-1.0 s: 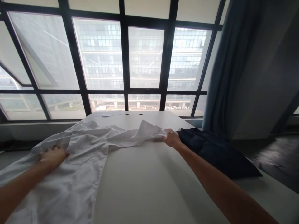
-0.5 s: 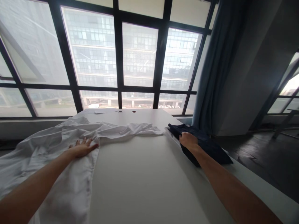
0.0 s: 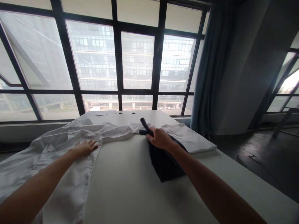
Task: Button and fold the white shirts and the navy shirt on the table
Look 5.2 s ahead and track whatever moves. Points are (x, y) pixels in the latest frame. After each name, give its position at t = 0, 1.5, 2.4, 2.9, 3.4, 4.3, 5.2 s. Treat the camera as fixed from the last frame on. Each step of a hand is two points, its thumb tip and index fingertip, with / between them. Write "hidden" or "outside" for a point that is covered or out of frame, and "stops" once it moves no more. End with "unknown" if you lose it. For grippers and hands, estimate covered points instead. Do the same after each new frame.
navy shirt: (167, 159) (137, 192) (138, 197) (139, 200) (138, 208) (141, 200) (137, 208)
left hand: (100, 146)/(99, 141) (112, 157)/(116, 162) (89, 141)/(82, 147) (122, 190)/(128, 168) (125, 171)/(123, 178) (124, 153)/(123, 146) (123, 154)/(121, 153)
right hand: (148, 136)/(148, 131) (157, 141)/(154, 144) (145, 166)/(139, 164) (170, 131)/(169, 126) (137, 171)/(140, 171) (138, 151)/(140, 151) (130, 167)/(138, 161)

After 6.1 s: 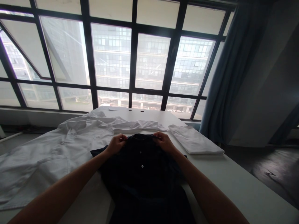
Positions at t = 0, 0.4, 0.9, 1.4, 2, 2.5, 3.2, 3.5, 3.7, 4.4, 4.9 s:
left hand: (128, 141)/(127, 140) (125, 142)/(125, 140) (126, 142)/(125, 142) (130, 138)/(128, 133) (137, 158)/(139, 156) (138, 151)/(138, 152) (137, 150)/(137, 152) (142, 150)/(141, 153) (133, 144)/(132, 147) (135, 143)/(133, 146) (142, 157)/(134, 160)

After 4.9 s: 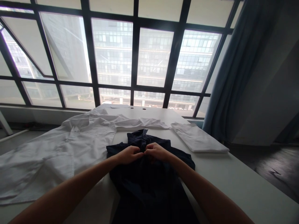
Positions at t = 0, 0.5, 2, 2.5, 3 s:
navy shirt: (149, 182) (149, 182) (100, 157) (82, 115) (89, 139)
right hand: (145, 154)/(146, 155) (144, 154)/(147, 156) (162, 138)/(163, 137) (131, 102)/(131, 99) (135, 134)/(136, 129)

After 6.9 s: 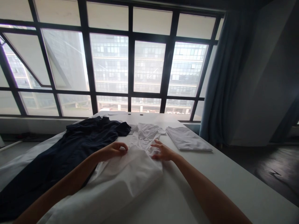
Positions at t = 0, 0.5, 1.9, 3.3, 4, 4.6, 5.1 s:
white button-up shirt: (126, 175) (136, 179) (140, 184) (138, 177) (139, 181) (142, 184) (142, 183)
left hand: (130, 159)/(130, 159) (136, 167)/(139, 159) (127, 171)/(126, 165) unknown
right hand: (152, 158)/(151, 145) (141, 156)/(139, 158) (141, 163)/(137, 160) (145, 159)/(142, 152) (140, 166)/(139, 162) (141, 160)/(144, 163) (140, 155)/(142, 156)

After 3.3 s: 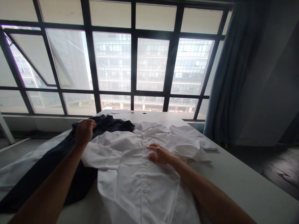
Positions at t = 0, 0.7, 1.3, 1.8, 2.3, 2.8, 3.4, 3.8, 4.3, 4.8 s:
white button-up shirt: (143, 174) (143, 178) (146, 180) stops
right hand: (150, 157)/(146, 150) (145, 164)/(144, 160) (146, 158)/(148, 161) (145, 152)/(146, 154) (146, 155)/(147, 158) (145, 155)/(148, 158) (158, 158)/(160, 160) (146, 151)/(147, 149) (140, 163)/(152, 168) (148, 164)/(151, 169)

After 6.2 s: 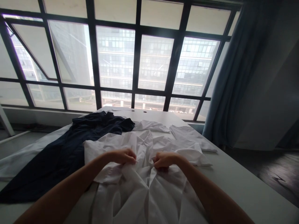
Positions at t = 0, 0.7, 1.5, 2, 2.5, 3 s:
white button-up shirt: (146, 177) (139, 173) (143, 180) stops
left hand: (139, 166)/(131, 166) (140, 150)/(135, 155) (142, 148)/(137, 151) (136, 141)/(137, 141) (143, 142)/(137, 148) (131, 142)/(134, 140)
right hand: (156, 168)/(159, 170) (142, 138)/(147, 140) (150, 148)/(151, 147) (165, 139)/(165, 138) (156, 148)/(159, 148) (166, 141)/(165, 140)

